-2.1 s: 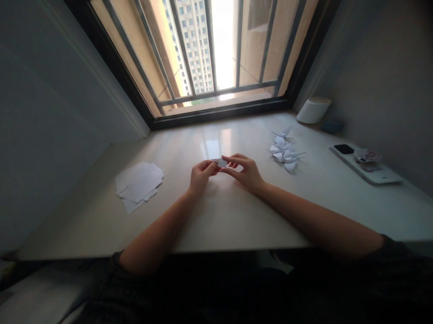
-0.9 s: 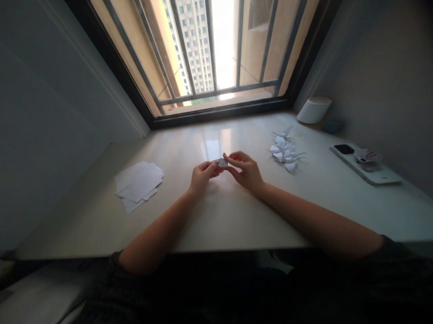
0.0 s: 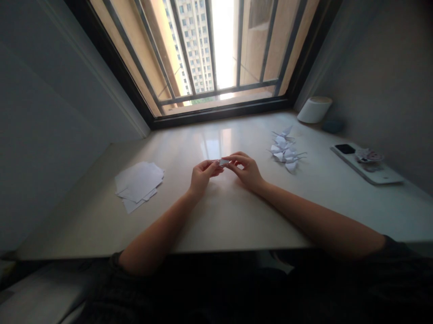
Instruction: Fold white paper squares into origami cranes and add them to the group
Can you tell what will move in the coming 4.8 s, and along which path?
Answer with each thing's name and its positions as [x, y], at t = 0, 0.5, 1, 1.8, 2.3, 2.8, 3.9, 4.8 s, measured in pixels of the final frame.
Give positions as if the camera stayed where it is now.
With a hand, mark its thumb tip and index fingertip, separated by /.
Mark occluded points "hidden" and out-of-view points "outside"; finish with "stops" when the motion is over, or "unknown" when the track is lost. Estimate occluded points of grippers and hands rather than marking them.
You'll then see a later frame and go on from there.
left hand: [219, 161]/[220, 163] [218, 161]/[222, 164] [229, 171]/[220, 161] [226, 168]/[221, 165] [223, 167]/[222, 164] [221, 165]/[224, 162] [220, 167]/[221, 165] [228, 172]/[227, 174]

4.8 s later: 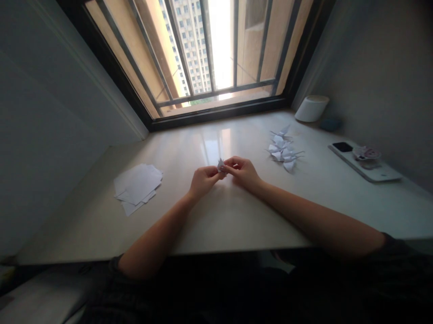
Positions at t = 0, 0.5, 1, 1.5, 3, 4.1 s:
partly folded white paper crane: [221, 167] [221, 166] [218, 163] stops
left hand: [226, 173]/[225, 175] [225, 172]/[225, 172] [223, 168]/[223, 170] [222, 167]/[223, 170] [220, 164]/[221, 167] [223, 167]/[222, 171]
right hand: [222, 168]/[223, 167] [227, 160]/[226, 161] stops

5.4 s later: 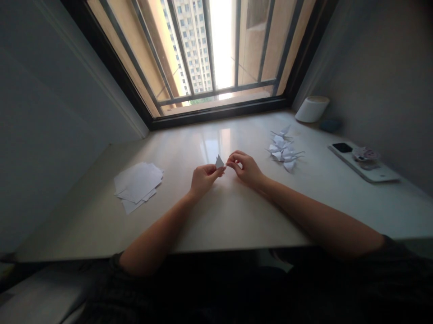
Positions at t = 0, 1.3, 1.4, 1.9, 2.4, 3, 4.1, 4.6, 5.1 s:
left hand: [224, 168]/[223, 173] [222, 166]/[221, 171] [224, 169]/[223, 173] [219, 164]/[219, 163] [217, 163]/[218, 163] [221, 166]/[221, 162] [216, 165]/[218, 164] stops
right hand: [226, 163]/[228, 168] [225, 161]/[224, 162] [223, 165]/[221, 163] [221, 169]/[221, 173] [221, 171]/[220, 170] [221, 169]/[221, 171] stops

